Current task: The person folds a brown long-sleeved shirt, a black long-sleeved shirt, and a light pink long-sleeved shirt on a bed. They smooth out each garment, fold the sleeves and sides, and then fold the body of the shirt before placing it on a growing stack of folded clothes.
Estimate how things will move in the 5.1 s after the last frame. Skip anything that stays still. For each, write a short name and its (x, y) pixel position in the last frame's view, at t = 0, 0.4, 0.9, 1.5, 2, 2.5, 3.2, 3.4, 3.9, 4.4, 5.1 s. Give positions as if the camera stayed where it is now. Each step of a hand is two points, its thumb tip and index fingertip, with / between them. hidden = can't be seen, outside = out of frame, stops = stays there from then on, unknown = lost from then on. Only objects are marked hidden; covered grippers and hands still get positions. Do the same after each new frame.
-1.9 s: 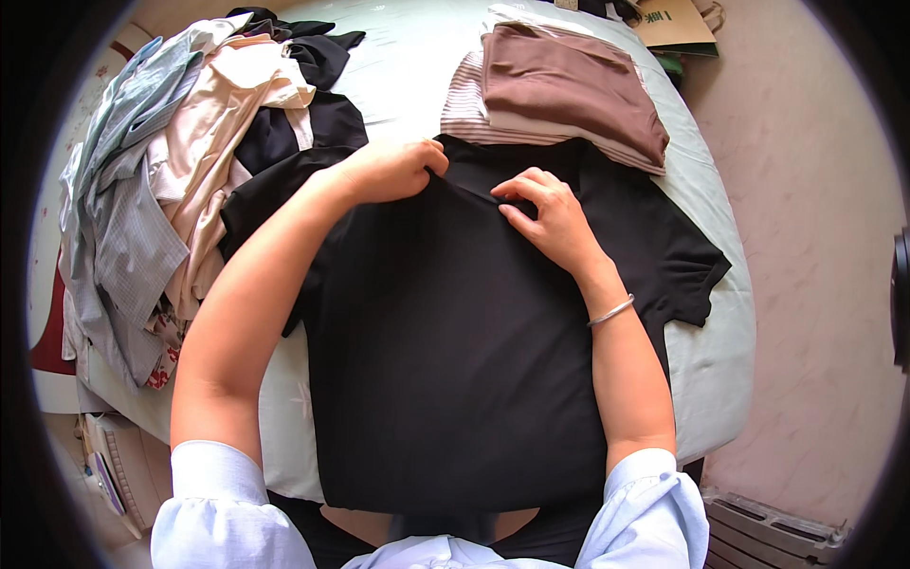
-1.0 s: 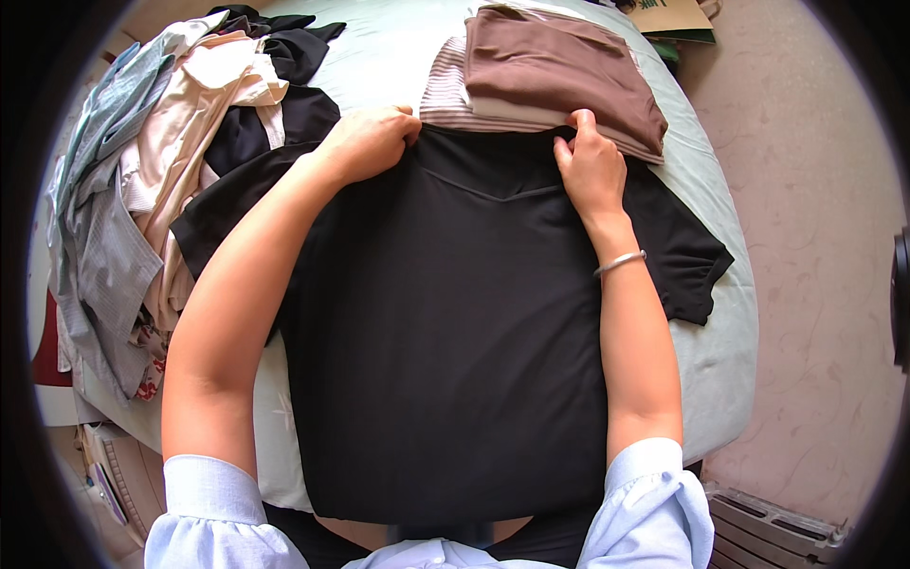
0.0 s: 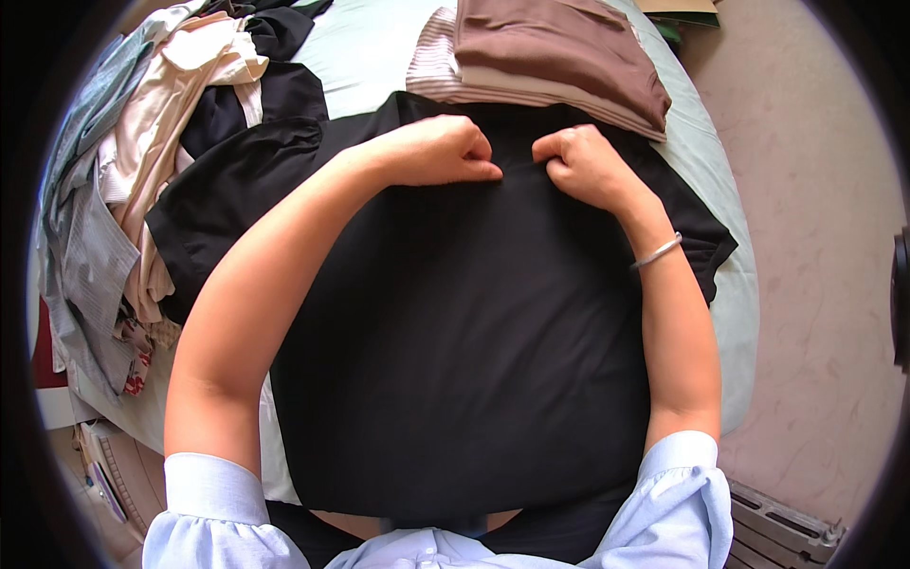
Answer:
black short-sleeved shirt: (462, 310) (466, 301) (429, 308) (417, 322) (506, 353) (489, 291) (509, 309) (574, 345) (540, 320) (529, 301) (507, 287)
left hand: (502, 176)/(467, 171) (468, 189)/(464, 177) (363, 197)/(369, 162) (205, 231)/(206, 214) (280, 261)/(271, 216) (639, 364)/(661, 329) (678, 253)/(681, 228) (685, 178)/(675, 181) (599, 156)/(612, 154) (664, 264)/(678, 248) (642, 249)/(655, 212)
right hand: (555, 159)/(540, 158) (546, 192)/(530, 177) (512, 203)/(494, 179) (294, 184)/(290, 147) (391, 185)/(395, 143) (697, 241)/(706, 248) (712, 236)/(708, 236) (723, 225)/(716, 213) (640, 251)/(636, 242) (673, 178)/(671, 164) (672, 146)/(664, 137)

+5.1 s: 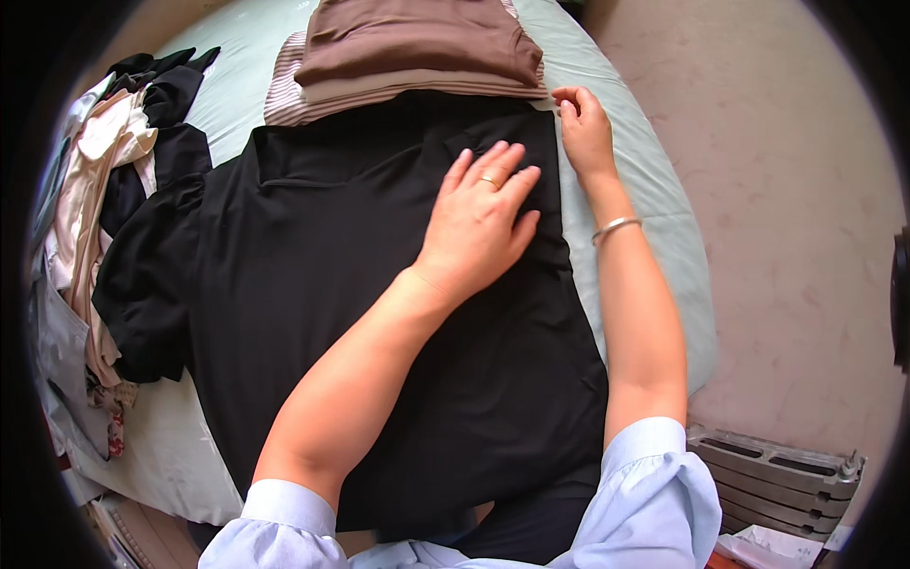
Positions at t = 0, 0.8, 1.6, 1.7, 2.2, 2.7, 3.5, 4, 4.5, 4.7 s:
black short-sleeved shirt: (384, 292) (380, 318) (352, 332) (358, 326) (329, 344) (348, 347) (345, 339) (353, 343) (386, 315) (386, 315)
left hand: (528, 216)/(533, 174) (500, 202)/(462, 141) (135, 301)/(120, 288) (139, 294)/(129, 281) (174, 260)/(155, 222) (220, 317)/(199, 285) (220, 316)/(202, 294) (216, 261)/(209, 225) (264, 267)/(235, 223) (254, 304)/(223, 260)
right hand: (556, 101)/(547, 94) (535, 142)/(537, 119) (148, 268)/(153, 247) (144, 264)/(150, 242) (165, 211)/(171, 199) (220, 190)/(233, 158) (195, 174)/(193, 159) (261, 176)/(252, 142) (290, 295)/(283, 233) (365, 341)/(370, 281)

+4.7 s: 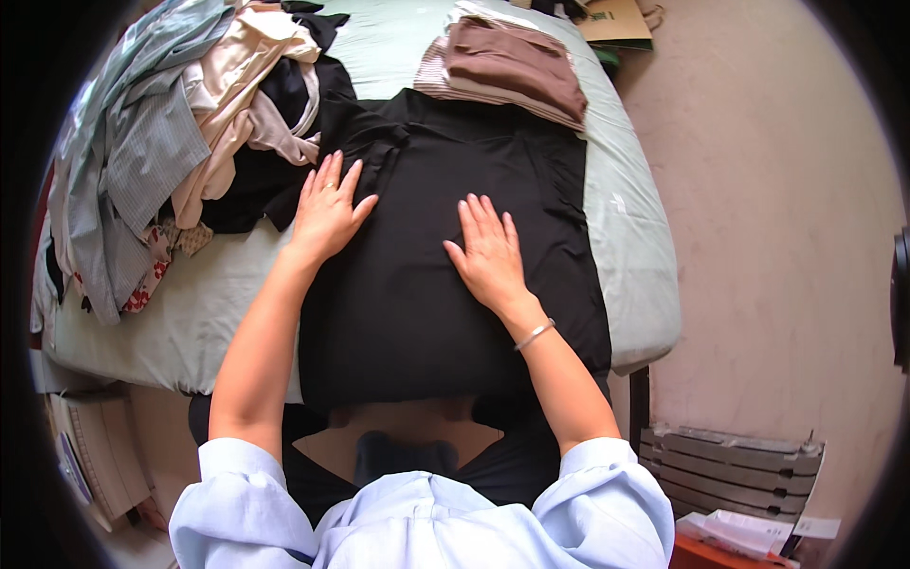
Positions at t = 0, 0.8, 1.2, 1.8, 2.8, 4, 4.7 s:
black short-sleeved shirt: (455, 245) (462, 258) (453, 258) (462, 285) (470, 286) (457, 184) (456, 178)
left hand: (368, 200)/(354, 161) (311, 379)/(299, 371) (339, 405)/(338, 394) (324, 432)/(332, 420) (252, 391)/(273, 379) (328, 110)/(341, 110) (409, 132)/(412, 105)
right hand: (451, 244)/(469, 204) (593, 357)/(601, 353) (590, 366)/(588, 357) (617, 388)/(605, 374) (668, 369)/(657, 357) (595, 155)/(590, 151) (520, 151)/(529, 124)

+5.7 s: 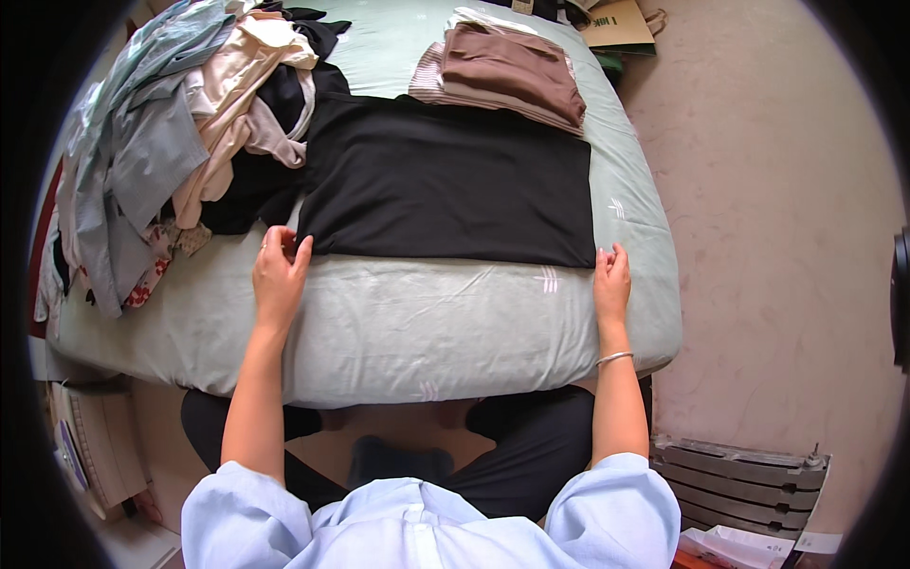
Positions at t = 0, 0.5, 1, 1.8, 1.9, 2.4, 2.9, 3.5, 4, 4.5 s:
black short-sleeved shirt: (448, 182) (452, 182) (457, 266) (416, 268) (410, 271) (410, 272) (430, 268) (463, 273) (463, 273) (482, 269)
left hand: (310, 237)/(295, 243) (304, 224)/(296, 239) (310, 348)/(297, 362) (328, 367)/(317, 347) (327, 370)/(315, 350) (329, 382)/(315, 351) (319, 384)/(309, 363) (385, 250)/(380, 208) (561, 229)/(574, 209) (588, 201)/(583, 190)
right hand: (600, 251)/(615, 244) (585, 233)/(602, 223) (606, 313)/(617, 297) (320, 178)/(319, 165) (314, 184)/(312, 174) (313, 163)/(318, 161) (301, 170)/(306, 162) (442, 219)/(452, 185) (597, 302)/(612, 280) (611, 342)/(612, 340)

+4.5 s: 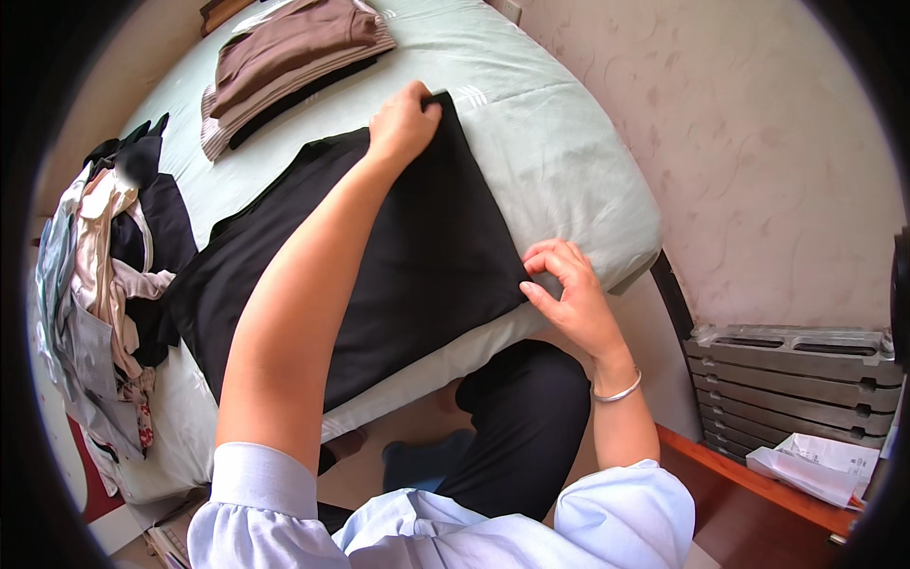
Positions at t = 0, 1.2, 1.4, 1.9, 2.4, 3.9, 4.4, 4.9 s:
black short-sleeved shirt: (363, 256) (343, 272) (343, 272) (352, 257) (324, 280) (249, 336) (249, 336) (263, 326)
left hand: (435, 109)/(425, 100) (379, 211)/(350, 174) (354, 215)/(322, 184) (274, 193)/(290, 175) (264, 193)/(286, 178) (233, 374)/(203, 350) (254, 326)/(221, 297) (302, 456)/(313, 429)
right hand: (533, 273)/(533, 269) (455, 233)/(441, 194) (454, 224)/(441, 190) (494, 198)/(511, 174) (443, 168)/(421, 158) (295, 418)/(260, 394) (257, 281)/(236, 246) (253, 251)/(237, 197)

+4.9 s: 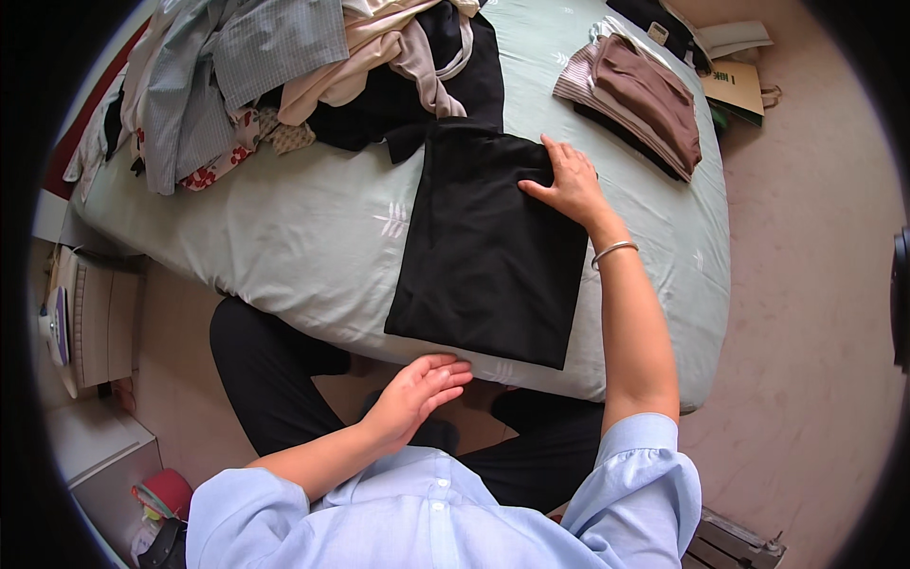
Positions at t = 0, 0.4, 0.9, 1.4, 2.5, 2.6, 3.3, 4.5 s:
black short-sleeved shirt: (491, 245) (491, 246) (586, 235) (596, 229) (554, 262) (554, 262) (548, 254) (558, 264)
left hand: (449, 376)/(461, 358) (485, 342)/(493, 343) (534, 256)/(528, 245) (522, 209)/(528, 193) (492, 178)/(492, 168) (491, 180)/(489, 171) (489, 158)/(482, 150) (519, 225)/(522, 179)
right hand: (521, 185)/(544, 138) (529, 185)/(535, 178) (648, 201)/(642, 193) (664, 241)/(656, 239) (610, 204)/(607, 196) (612, 207)/(610, 199) (553, 176)/(555, 159) (599, 224)/(613, 197)

